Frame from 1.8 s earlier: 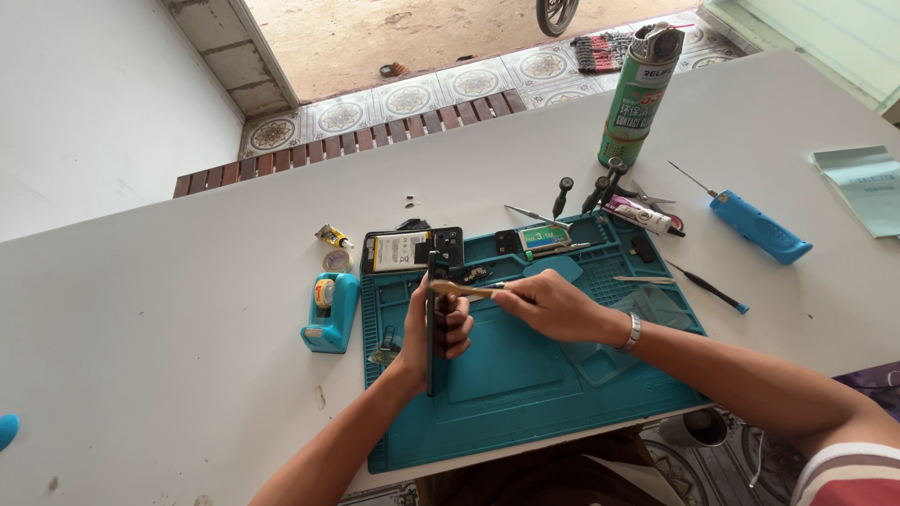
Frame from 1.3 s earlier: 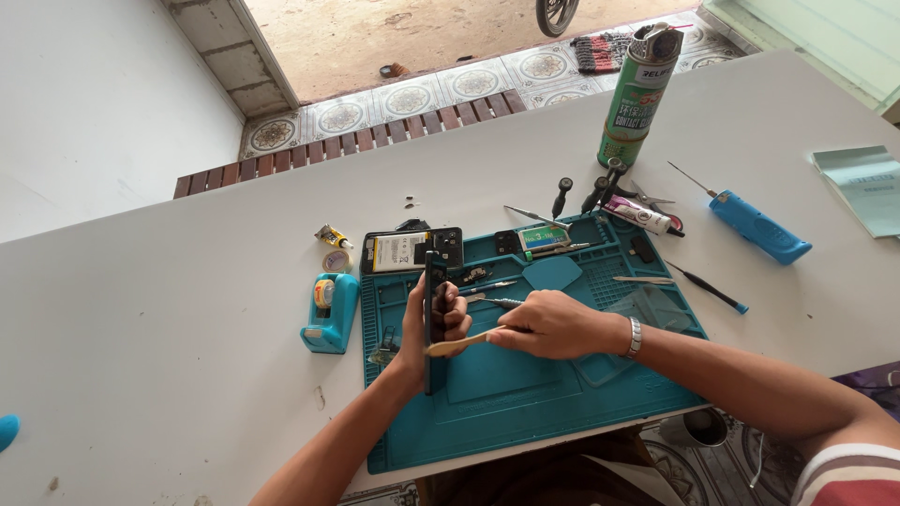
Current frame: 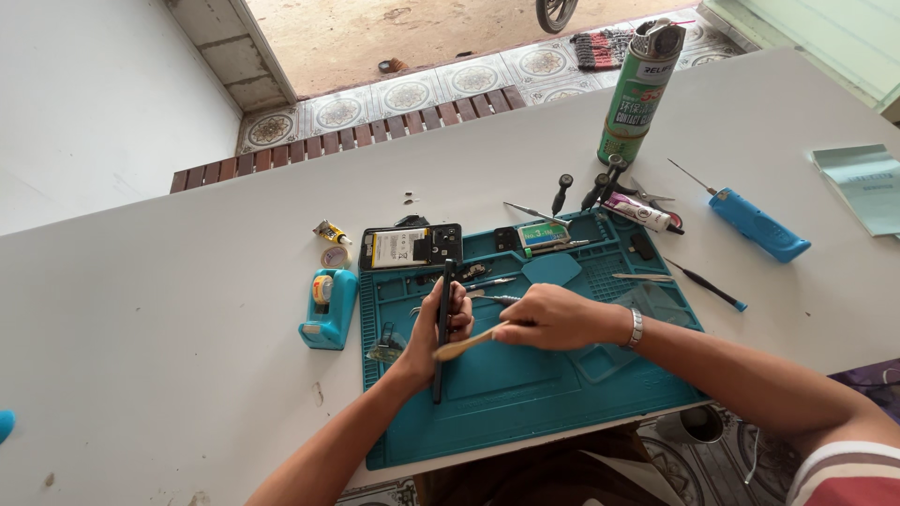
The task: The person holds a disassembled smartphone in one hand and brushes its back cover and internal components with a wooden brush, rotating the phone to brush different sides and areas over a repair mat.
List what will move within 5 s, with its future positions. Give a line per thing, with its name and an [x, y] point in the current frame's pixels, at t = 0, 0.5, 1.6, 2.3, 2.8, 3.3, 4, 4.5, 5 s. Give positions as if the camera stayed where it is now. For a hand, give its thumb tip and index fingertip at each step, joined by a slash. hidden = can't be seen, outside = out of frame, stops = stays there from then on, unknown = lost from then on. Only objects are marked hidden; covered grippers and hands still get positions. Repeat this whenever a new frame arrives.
wooden toothbrush: [480, 339] [482, 354] [482, 344] [480, 305] [479, 330] [484, 355] [488, 336] [489, 353] [483, 345]
left hand: [439, 277]/[457, 304] [445, 284]/[459, 313] [421, 282]/[468, 303] [420, 279]/[465, 302] [422, 281]/[462, 301] [427, 277]/[464, 301] stops
right hand: [499, 336]/[521, 341] [501, 350]/[537, 345] [500, 344]/[533, 340] [499, 309]/[534, 320] [501, 331]/[539, 329] [507, 352]/[542, 342] [506, 336]/[546, 329] [511, 348]/[547, 339] [503, 343]/[545, 333]

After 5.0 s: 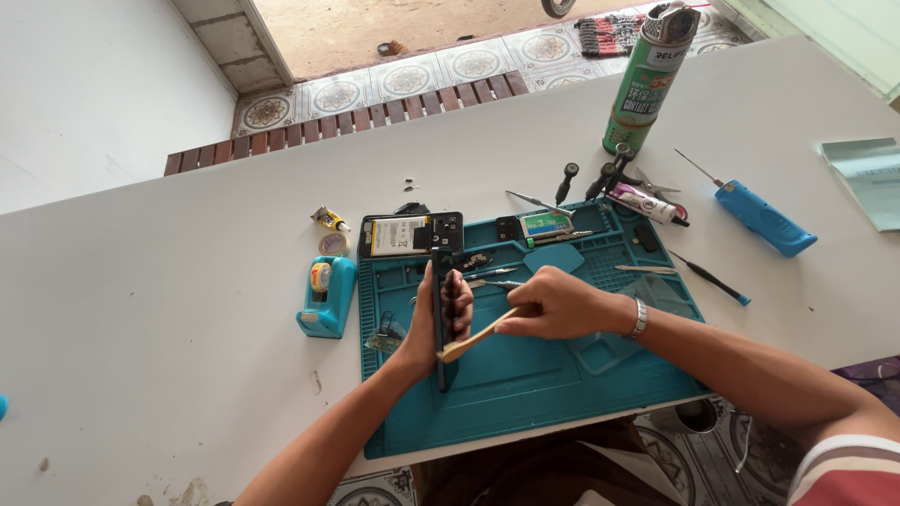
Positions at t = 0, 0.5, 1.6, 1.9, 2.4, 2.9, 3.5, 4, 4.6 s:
wooden toothbrush: [482, 335] [485, 324] [491, 278] [482, 327] [483, 346] [482, 325] [485, 302] [486, 313] [487, 304]
left hand: [427, 263]/[461, 290] [431, 262]/[462, 288] [433, 260]/[455, 305] [429, 262]/[460, 291] [432, 265]/[461, 292] [429, 264]/[464, 289] [430, 267]/[462, 295] [424, 269]/[437, 279] [432, 274]/[446, 292]
right hand: [502, 333]/[544, 324] [508, 324]/[546, 314] [511, 282]/[547, 292] [505, 328]/[545, 321] [506, 345]/[542, 330] [505, 325]/[543, 320] [506, 307]/[544, 307] [505, 317]/[538, 312] [508, 306]/[539, 306]

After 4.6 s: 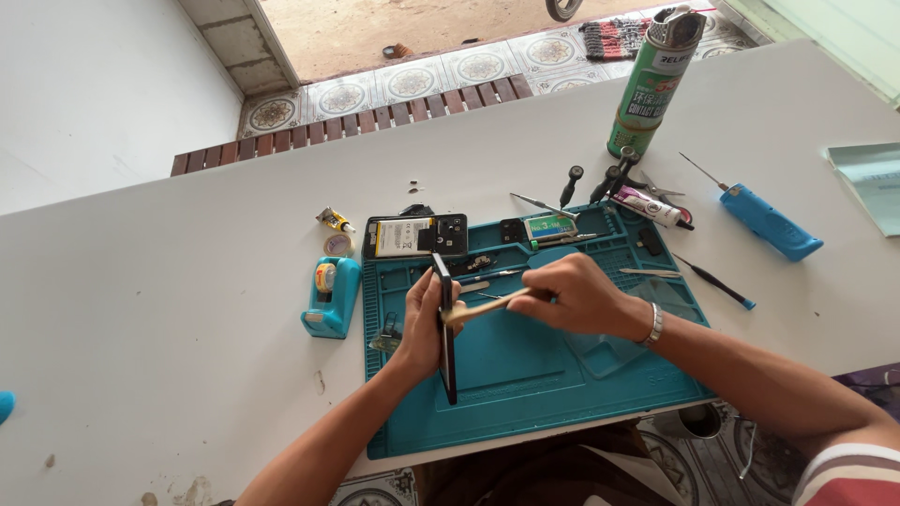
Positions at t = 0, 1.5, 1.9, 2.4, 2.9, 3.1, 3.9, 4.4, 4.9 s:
black smartphone with exposed battery: [446, 329] [422, 324] [442, 326] [431, 320] [429, 316] [430, 315] [433, 281] [426, 289] [456, 308]
wooden toothbrush: [491, 306] [486, 346] [489, 302] [482, 340] [481, 343] [483, 323] [503, 276] [498, 283] [503, 255]
left hand: [436, 276]/[449, 294] [400, 262]/[429, 296] [432, 272]/[449, 298] [410, 260]/[431, 293] [409, 257]/[428, 287] [415, 261]/[433, 284] [427, 259]/[451, 245] [357, 258]/[434, 231] [401, 265]/[482, 267]
right hand: [512, 308]/[543, 308] [508, 348]/[547, 333] [510, 305]/[544, 312] [503, 345]/[539, 337] [504, 346]/[549, 337] [505, 330]/[541, 326] [520, 274]/[561, 297] [516, 285]/[563, 294] [524, 258]/[567, 279]

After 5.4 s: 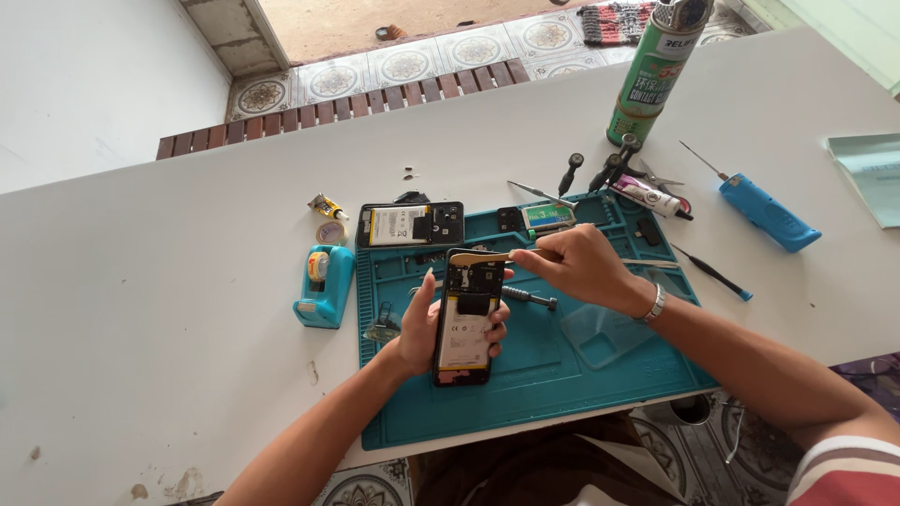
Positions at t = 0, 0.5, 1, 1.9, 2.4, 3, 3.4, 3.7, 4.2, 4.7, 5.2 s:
wooden toothbrush: [496, 257] [492, 263] [487, 301] [486, 325] [487, 347] [508, 335] [511, 334] [490, 351] [503, 337] [497, 343] [489, 344]
left hand: [428, 272]/[509, 275] [430, 262]/[514, 282] [417, 269]/[510, 281] [453, 279]/[495, 284] [452, 275]/[489, 272] [466, 283]/[493, 271] [476, 303]/[497, 268] [475, 306]/[497, 273] [470, 304]/[490, 275] [462, 286]/[492, 278] [449, 270]/[495, 277]
right hand: [515, 259]/[565, 277] [513, 265]/[558, 283] [509, 303]/[558, 301] [508, 325]/[553, 313] [508, 348]/[556, 324] [520, 336]/[562, 311] [528, 332]/[574, 304] [510, 351]/[557, 326] [517, 336]/[564, 309] [510, 344]/[556, 318] [503, 349]/[545, 313]

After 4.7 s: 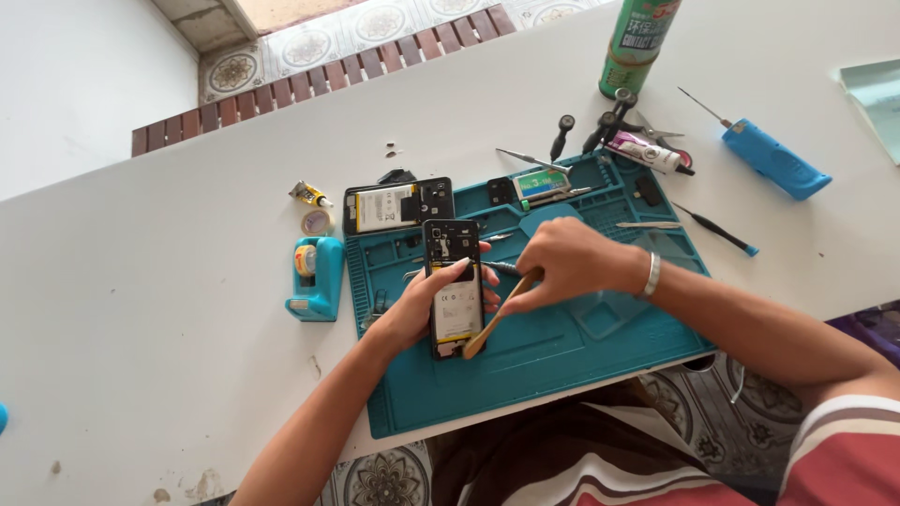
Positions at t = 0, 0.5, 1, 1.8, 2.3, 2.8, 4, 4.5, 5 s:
wooden toothbrush: [499, 315] [491, 318] [490, 320] [491, 306] [486, 301] [482, 270] [476, 255] [469, 235] [476, 268]
left hand: [458, 262]/[489, 250] [444, 247]/[492, 249] [442, 251]/[492, 246] [422, 240]/[502, 248] [423, 241]/[498, 250] [415, 249]/[486, 250] [406, 243]/[493, 247] [426, 258]/[494, 249] [434, 272]/[494, 249]
right hand: [512, 315]/[558, 285] [505, 322]/[546, 281] [505, 320]/[537, 281] [508, 299]/[539, 271] [507, 298]/[549, 269] [506, 272]/[550, 260] [499, 258]/[546, 258] [500, 242]/[541, 257] [498, 270]/[543, 271]

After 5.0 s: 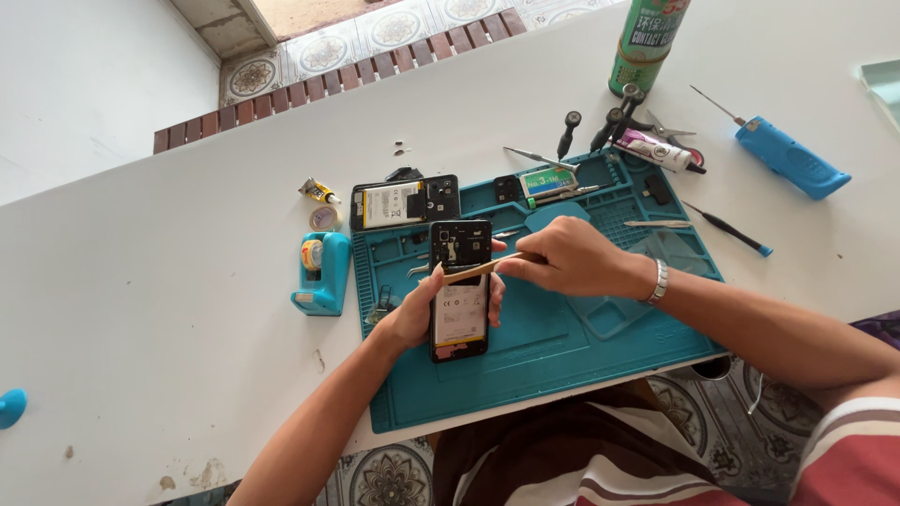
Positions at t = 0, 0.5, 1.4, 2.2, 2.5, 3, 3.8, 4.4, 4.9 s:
wooden toothbrush: [484, 267] [484, 255] [491, 226] [489, 250] [487, 260] [490, 255] [497, 278] [509, 227] [511, 219]
right hand: [506, 270]/[551, 272] [509, 256]/[546, 264] [520, 228]/[559, 243] [519, 250]/[561, 254] [514, 258]/[559, 263] [519, 255]/[569, 254] [524, 268]/[568, 259] [532, 225]/[581, 231] [530, 219]/[568, 233]

